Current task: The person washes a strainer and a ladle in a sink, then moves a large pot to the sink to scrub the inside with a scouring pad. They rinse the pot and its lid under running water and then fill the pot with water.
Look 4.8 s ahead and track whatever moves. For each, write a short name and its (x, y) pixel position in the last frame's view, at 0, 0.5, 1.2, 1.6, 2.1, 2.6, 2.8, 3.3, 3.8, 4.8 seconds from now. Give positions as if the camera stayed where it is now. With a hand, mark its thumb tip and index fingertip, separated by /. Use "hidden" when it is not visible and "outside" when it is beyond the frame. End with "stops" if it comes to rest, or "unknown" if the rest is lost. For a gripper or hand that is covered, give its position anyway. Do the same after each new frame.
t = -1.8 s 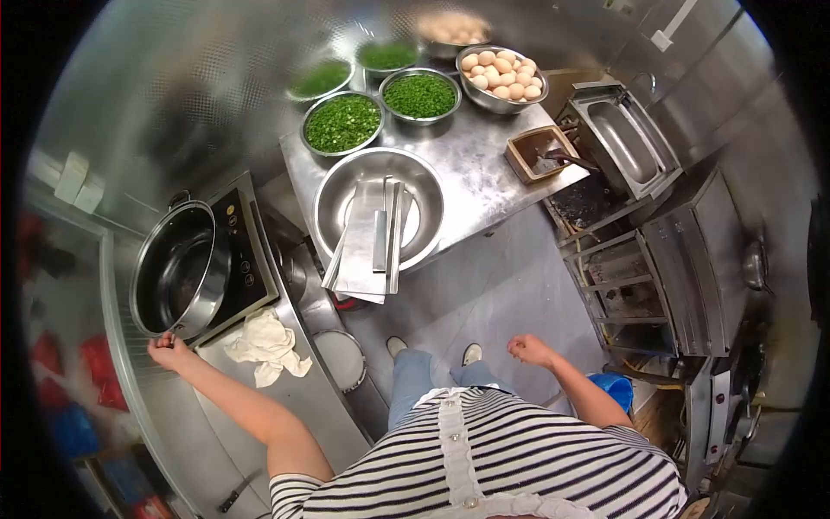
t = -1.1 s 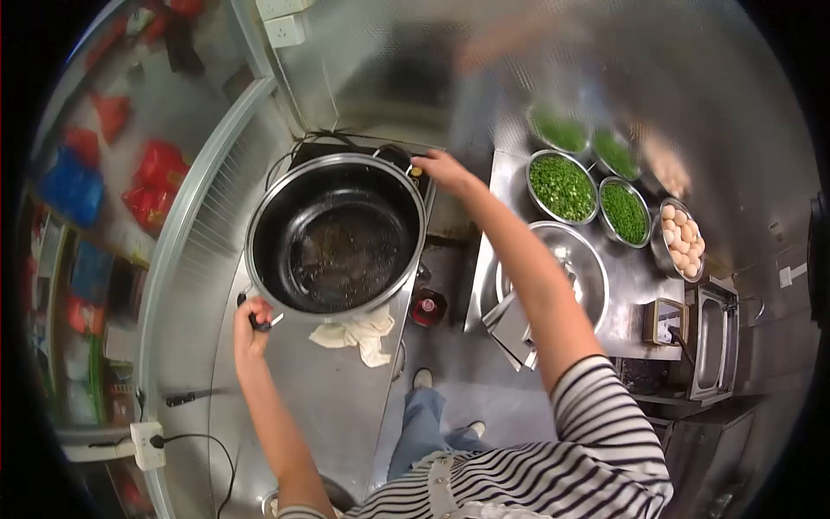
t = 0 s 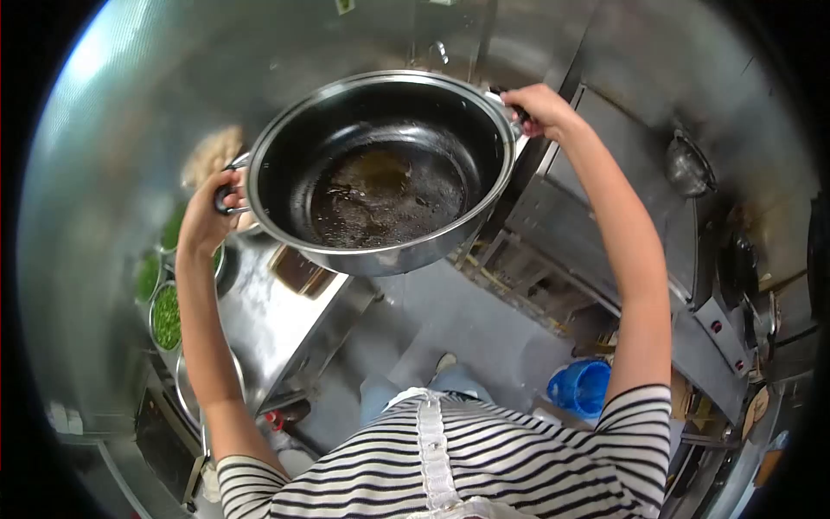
large steel pot with black interior: (381, 171) (442, 126) (444, 133) stops
steel wool scouring pad: hidden hidden hidden hidden hidden (458, 112) (440, 127) (430, 125) (429, 127) (428, 165)
left hand: (226, 172)/(235, 179) (370, 120)/(371, 123) (394, 133)/(386, 137) (432, 84)/(421, 86) (417, 87)/(418, 96) (449, 112)/(453, 113) (427, 113)/(427, 111) (396, 128)/(395, 125) stops
right hand: (502, 96)/(513, 110) (506, 105)/(510, 110) (497, 134)/(499, 136) (467, 112)/(469, 113) (438, 90)/(434, 81) (460, 122)/(462, 119) (448, 141)/(450, 131) (431, 128)/(428, 127) (432, 130)/(430, 130) (429, 166)/(424, 164)

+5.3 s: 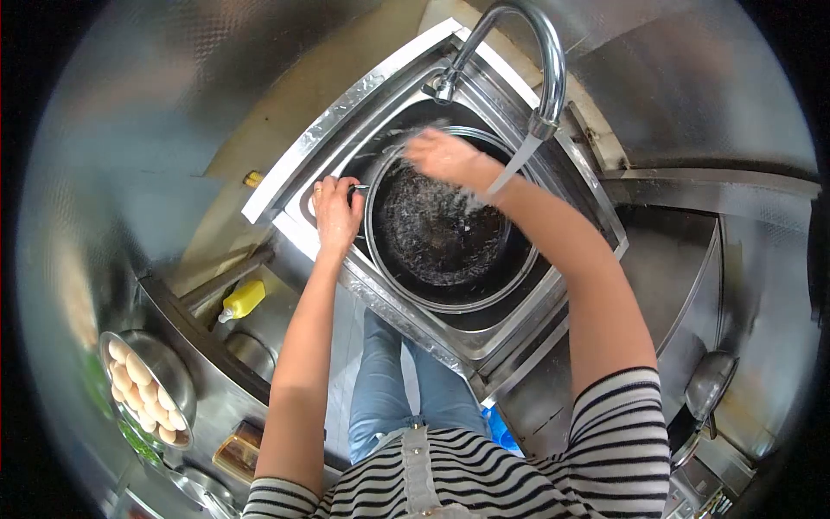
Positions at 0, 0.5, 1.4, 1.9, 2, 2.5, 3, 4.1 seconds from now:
steel wool scouring pad: (412, 147) (390, 189) (478, 167) (464, 269) (402, 253) (443, 276) (411, 156) (547, 236)
right hand: (429, 166)/(429, 164) (394, 204)/(392, 202) (473, 179)/(473, 173) (463, 275)/(463, 269) (408, 262)/(399, 254) (445, 278)/(442, 270) (417, 164)/(413, 158) (555, 225)/(562, 225)

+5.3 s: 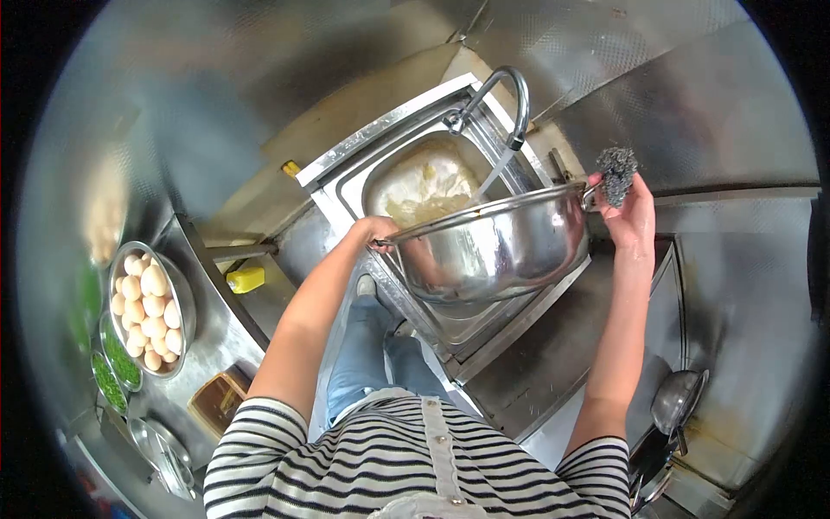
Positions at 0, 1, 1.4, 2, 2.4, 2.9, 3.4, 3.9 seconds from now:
large steel pot with black interior: (490, 244) (451, 215) stops
steel wool scouring pad: (615, 173) (519, 244) (468, 207) (473, 214) (474, 216) (484, 220) (453, 164) (456, 158)
left hand: (397, 243)/(393, 248) (382, 171)/(371, 169) (381, 179)/(373, 177) stops
right hand: (630, 171)/(612, 163) (531, 239)/(528, 239) (472, 213)/(475, 205) (463, 225)/(461, 220) (463, 220)/(460, 215) (471, 223)/(471, 214) (448, 161)/(457, 161) (456, 163)/(462, 157)

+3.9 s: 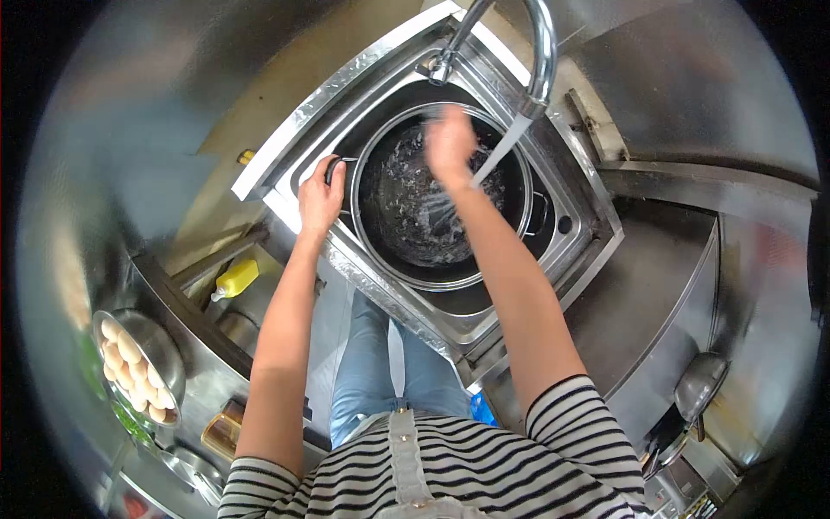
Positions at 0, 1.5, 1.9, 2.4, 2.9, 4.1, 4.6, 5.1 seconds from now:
large steel pot with black interior: (441, 196) (437, 195) (441, 194) (444, 196) (444, 196) (451, 200) (519, 252) (532, 270)
steel wool scouring pad: (444, 117) (492, 194) (463, 134) (392, 200) hidden hidden (408, 146) (408, 146)
left hand: (341, 163)/(334, 158) (342, 166)/(336, 163) (343, 165)/(337, 160) (341, 164)/(334, 160) (342, 165)/(336, 160) (349, 167)/(339, 155) (418, 194)/(414, 188) (484, 212)/(488, 217)
right hand: (444, 124)/(452, 114) (482, 207)/(479, 202) (462, 154)/(460, 149) (403, 200)/(415, 184) (446, 156)/(439, 154) (541, 216)/(543, 221) (656, 267)/(642, 262) (642, 252)/(599, 179)

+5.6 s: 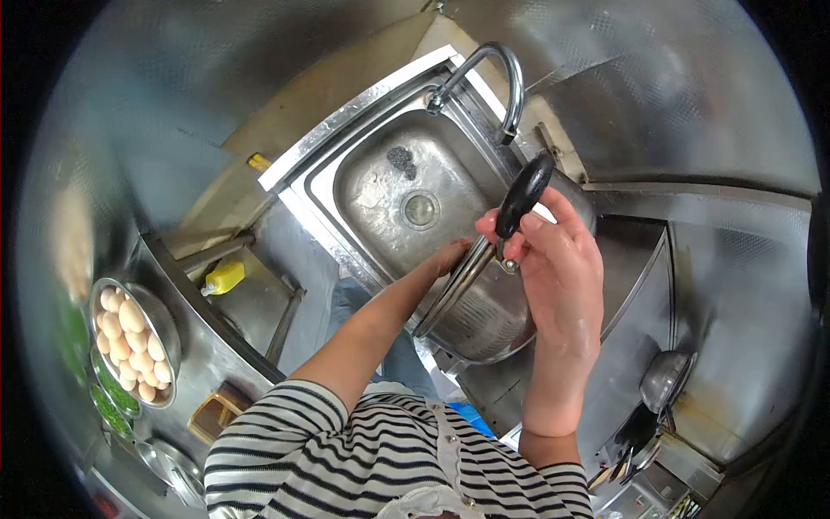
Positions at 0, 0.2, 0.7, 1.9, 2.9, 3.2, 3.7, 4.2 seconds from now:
large steel pot with black interior: (495, 288) (506, 259) (562, 267) (440, 212) (443, 211) (430, 209) stops
left hand: (471, 245)/(478, 246) (454, 229)/(462, 228) (423, 191)/(424, 192) (361, 160)/(348, 157) (458, 173)/(455, 176) (488, 163)/(468, 160) (379, 222)/(383, 218) (433, 160)/(428, 153)
right hand: (533, 217)/(517, 190) (598, 247)/(579, 226) (664, 288)/(659, 285) (506, 243)/(513, 245) (479, 191)/(479, 190) (516, 238)/(516, 236) stops

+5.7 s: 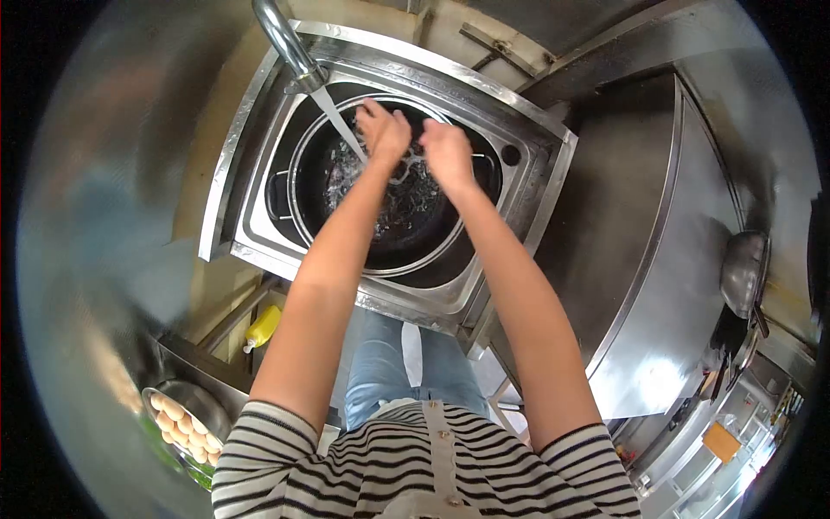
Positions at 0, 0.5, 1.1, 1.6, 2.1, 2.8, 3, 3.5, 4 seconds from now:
large steel pot with black interior: (381, 186) (381, 186) (381, 186) (380, 184) (380, 184) (433, 203) (460, 224) (465, 256) (391, 177)
left hand: (400, 113)/(367, 101) (364, 269)/(362, 263) (387, 133)/(387, 142) (298, 92)/(282, 92) (274, 193)/(263, 182) (373, 173)/(379, 170) (419, 159)/(433, 158) (457, 183)/(467, 183) (269, 182)/(268, 180)
right hand: (423, 129)/(425, 137) (378, 161)/(371, 169) (374, 133)/(379, 142) (492, 166)/(498, 158) (487, 171)/(495, 161) (355, 300)/(308, 172) (116, 384)/(134, 235) (138, 344)/(161, 251) (527, 145)/(528, 148)

